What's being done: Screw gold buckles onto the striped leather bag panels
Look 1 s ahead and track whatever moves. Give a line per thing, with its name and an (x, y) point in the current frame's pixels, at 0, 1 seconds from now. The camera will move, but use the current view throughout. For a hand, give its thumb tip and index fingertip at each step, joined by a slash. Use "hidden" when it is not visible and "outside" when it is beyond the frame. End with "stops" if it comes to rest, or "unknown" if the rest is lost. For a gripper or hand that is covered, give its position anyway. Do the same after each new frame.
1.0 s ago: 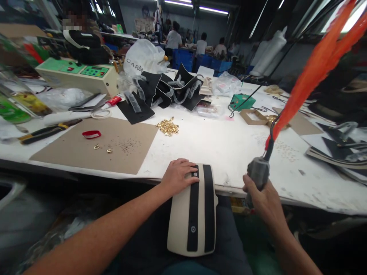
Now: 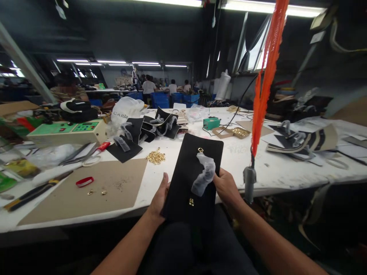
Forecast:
striped leather bag panel with gold buckles: (194, 180) (196, 209)
left hand: (172, 175)/(189, 181) (189, 210)/(193, 210)
right hand: (207, 170)/(204, 172) (202, 178)/(201, 179)

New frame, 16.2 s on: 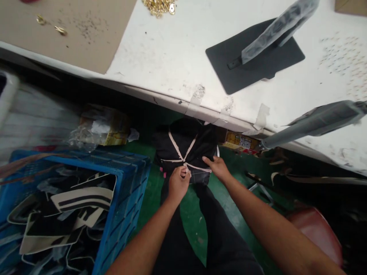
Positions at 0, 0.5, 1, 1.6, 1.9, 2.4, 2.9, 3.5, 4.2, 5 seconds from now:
black fabric bundle tied with beige straps: (186, 151) (188, 152) (187, 151) (188, 151) (188, 151) (188, 152) (190, 154) (190, 157) (192, 163) (190, 167)
left hand: (190, 173)/(187, 169) (196, 168)/(198, 168) (204, 170)/(204, 166) (200, 167)/(201, 174) (201, 161)/(202, 173) (202, 169)/(201, 180) (203, 167)/(203, 179) (206, 169)/(205, 181) (204, 175)/(200, 185) (187, 174)/(171, 171)
right hand: (203, 158)/(204, 161) (204, 160)/(204, 162) (202, 161)/(209, 165) (202, 161)/(209, 170) (204, 164)/(209, 172) (208, 172)/(212, 165) (210, 166)/(210, 162) (207, 168)/(208, 167) (211, 161)/(211, 157) (193, 173)/(194, 174)

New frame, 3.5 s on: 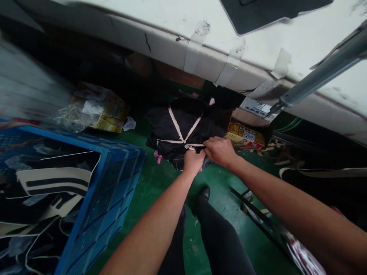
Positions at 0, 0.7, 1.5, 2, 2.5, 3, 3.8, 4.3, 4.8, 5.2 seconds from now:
black fabric bundle tied with beige straps: (186, 134) (188, 142) (185, 147) (189, 147) (190, 148) (189, 146) (188, 147) (186, 153) (192, 163) (193, 151)
left hand: (205, 150)/(203, 162) (202, 156)/(196, 167) (182, 156)/(163, 150) (177, 151)/(157, 148) (163, 154)/(169, 146) (166, 149)/(169, 144) (158, 146)/(158, 143) (165, 167)/(163, 165) (159, 168)/(158, 161) (163, 149)/(165, 157)
right hand: (206, 148)/(207, 148) (212, 142)/(211, 137) (188, 152)/(190, 154) (188, 158)/(195, 159) (187, 157)/(194, 157) (183, 151)/(182, 151) (180, 154)/(179, 152) (182, 162)/(181, 160) (188, 178)/(182, 175) (186, 165)/(181, 162)

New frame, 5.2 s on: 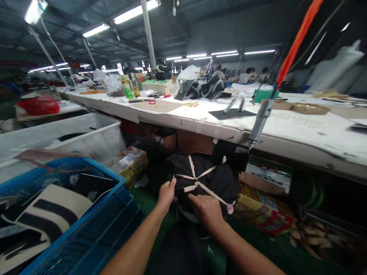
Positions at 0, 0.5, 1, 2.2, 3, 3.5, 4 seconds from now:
black fabric bundle tied with beige straps: (202, 182) (204, 182) (205, 181) (207, 186) (203, 184) (203, 181) (197, 194)
left hand: (176, 177)/(175, 189) (188, 179)/(184, 170) (214, 197)/(213, 182) (175, 169)/(176, 174) (176, 178)/(172, 169) (187, 167)/(182, 157) (195, 159)/(191, 161)
right hand: (194, 200)/(190, 196) (223, 189)/(224, 178) (232, 165)/(231, 167) (207, 158)/(209, 156) (201, 164)/(204, 157) (222, 167)/(227, 161) (226, 178)/(229, 183)

